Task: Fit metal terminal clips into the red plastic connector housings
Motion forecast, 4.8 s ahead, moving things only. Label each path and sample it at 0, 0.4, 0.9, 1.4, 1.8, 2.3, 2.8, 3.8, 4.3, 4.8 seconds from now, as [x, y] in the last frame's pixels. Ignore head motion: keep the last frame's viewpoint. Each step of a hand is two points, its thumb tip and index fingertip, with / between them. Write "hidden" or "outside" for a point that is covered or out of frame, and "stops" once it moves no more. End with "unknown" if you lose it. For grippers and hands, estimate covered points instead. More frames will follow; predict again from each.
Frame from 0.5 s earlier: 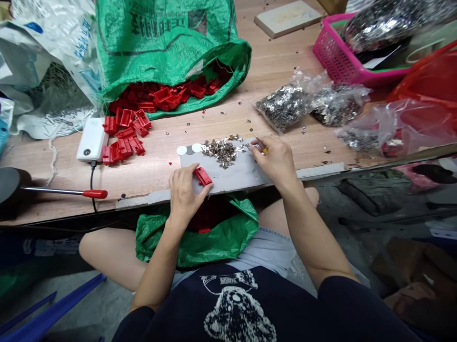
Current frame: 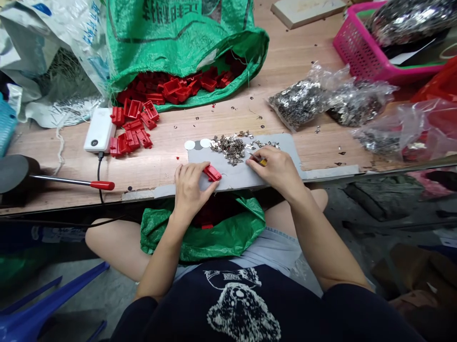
small yellow-handled screwdriver: [261, 161] [263, 162] [249, 168] [231, 175] [227, 175] [229, 175] [231, 174] [233, 194] stops
left hand: [217, 181]/[210, 165] [216, 177]/[213, 167] [228, 178]/[224, 171] [218, 180]/[216, 166] [216, 180]/[208, 155] [211, 180]/[207, 155] [213, 183]/[212, 179] [212, 181]/[214, 173] stops
right hand: [250, 159]/[252, 161] [251, 161]/[250, 162] [224, 173]/[229, 179] [217, 174]/[220, 177] [215, 176]/[218, 180] [214, 181]/[214, 185] [231, 179]/[225, 173] [222, 189]/[219, 183] [218, 188]/[214, 191] [221, 189]/[216, 187]

